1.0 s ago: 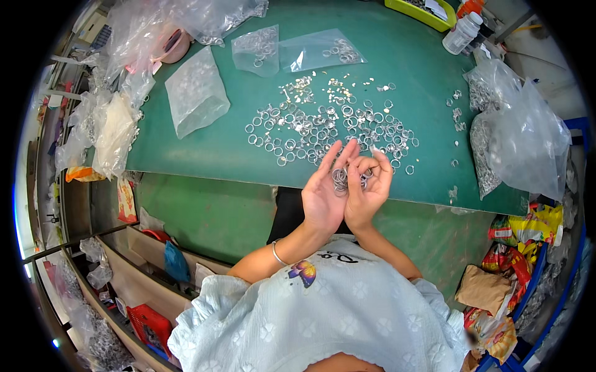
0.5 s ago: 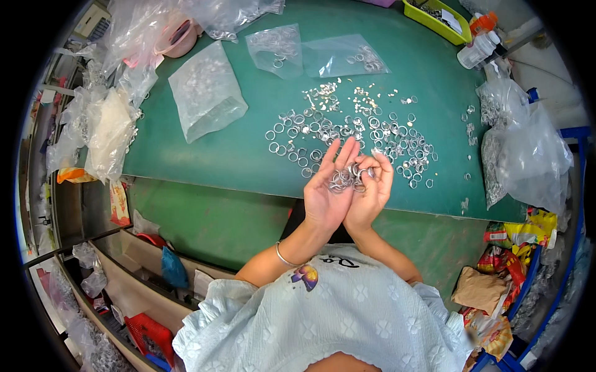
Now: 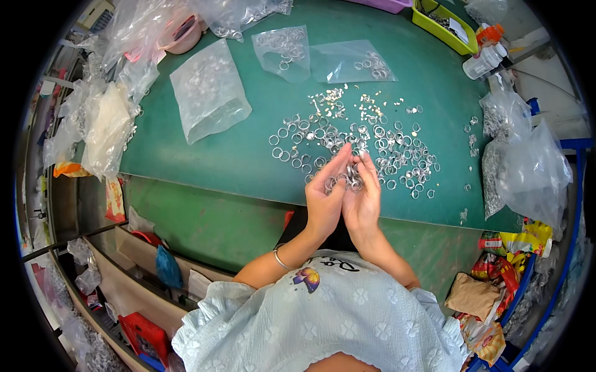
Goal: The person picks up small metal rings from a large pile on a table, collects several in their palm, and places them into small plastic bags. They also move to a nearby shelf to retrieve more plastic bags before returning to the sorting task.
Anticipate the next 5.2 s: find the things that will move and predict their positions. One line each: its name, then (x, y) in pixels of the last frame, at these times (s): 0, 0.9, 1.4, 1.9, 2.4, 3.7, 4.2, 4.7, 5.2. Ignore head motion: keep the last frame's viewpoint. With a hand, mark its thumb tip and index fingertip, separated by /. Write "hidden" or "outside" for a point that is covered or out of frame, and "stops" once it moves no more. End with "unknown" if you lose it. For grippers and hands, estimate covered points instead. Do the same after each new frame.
bunch of silver rings: (351, 177) (337, 183) (338, 161) (340, 136) (333, 125) (335, 150) (339, 168) (349, 168) (359, 168)
small bunch of silver rings: (332, 184) (318, 186) (298, 176) (279, 165) (260, 156) (270, 166) (279, 168) (283, 175) (305, 167)
single silver ring: hidden hidden hidden hidden (256, 139) (278, 149) stops
left hand: (347, 178)/(346, 151) (333, 179)/(329, 179) (241, 158)/(236, 160) (274, 143)/(273, 135) (265, 135)/(267, 130) (283, 161)/(278, 152) (294, 164)/(291, 158) (297, 163)/(305, 168) (318, 166)/(315, 161)
right hand: (364, 164)/(363, 154) (340, 170)/(337, 163) (312, 148)/(313, 140) (341, 118)/(333, 119) (333, 109)/(322, 110) (334, 137)/(333, 142) (325, 162)/(322, 164) (332, 165)/(333, 157) (344, 164)/(344, 155)

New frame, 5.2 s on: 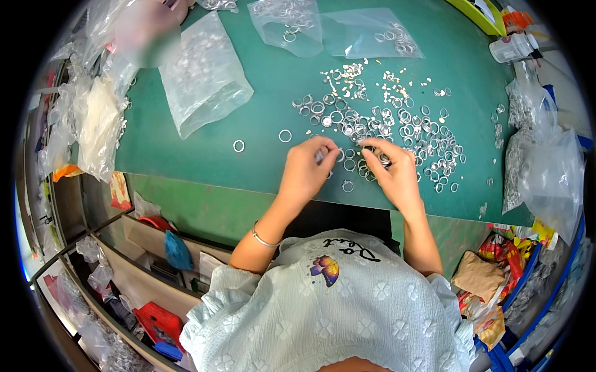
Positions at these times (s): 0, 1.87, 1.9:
small bunch of silver rings: (319, 156) (356, 184) (359, 185)
left hand: (335, 154)/(331, 148) (365, 157)/(360, 179) (370, 160)/(366, 178)
right hand: (366, 154)/(365, 143) (404, 165)/(409, 159) (404, 165)/(409, 159)

